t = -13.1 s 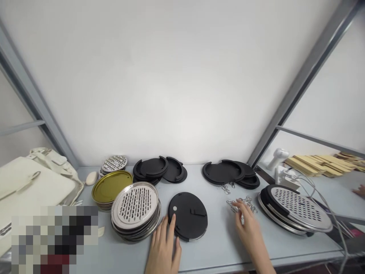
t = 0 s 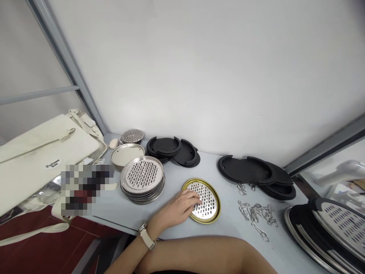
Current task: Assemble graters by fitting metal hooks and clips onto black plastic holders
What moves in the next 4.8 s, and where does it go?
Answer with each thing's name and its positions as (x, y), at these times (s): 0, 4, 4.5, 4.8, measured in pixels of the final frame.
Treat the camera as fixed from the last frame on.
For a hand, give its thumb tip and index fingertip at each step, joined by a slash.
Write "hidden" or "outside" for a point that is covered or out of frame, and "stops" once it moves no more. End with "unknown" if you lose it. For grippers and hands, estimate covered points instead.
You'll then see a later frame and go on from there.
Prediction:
left hand: (194, 206)/(206, 205) (196, 210)/(198, 193) (199, 208)/(195, 189) (198, 204)/(193, 190)

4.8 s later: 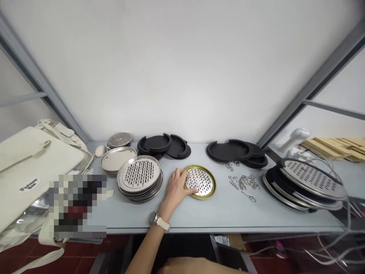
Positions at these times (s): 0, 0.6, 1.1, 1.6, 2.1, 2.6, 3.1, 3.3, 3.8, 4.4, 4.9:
gold round metal tray: (198, 182) (196, 181) (196, 184) (196, 184) (197, 186) (196, 190) stops
small perforated steel disc: (199, 182) (197, 181) (197, 184) (196, 184) (197, 186) (197, 191) stops
left hand: (197, 188)/(190, 177) (199, 188)/(188, 178) (197, 192)/(189, 179) (196, 194)/(188, 179) (200, 199)/(189, 174) (206, 215)/(201, 179) (205, 214)/(202, 180) (205, 215)/(201, 179) (205, 215)/(201, 179) (204, 214)/(203, 180) (203, 214)/(204, 182)

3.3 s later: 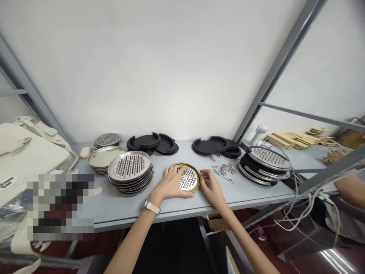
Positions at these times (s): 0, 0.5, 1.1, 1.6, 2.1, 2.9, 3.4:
right hand: (201, 178)/(200, 173) (197, 171)/(195, 169) (194, 170)/(196, 170) (194, 172)/(195, 171) stops

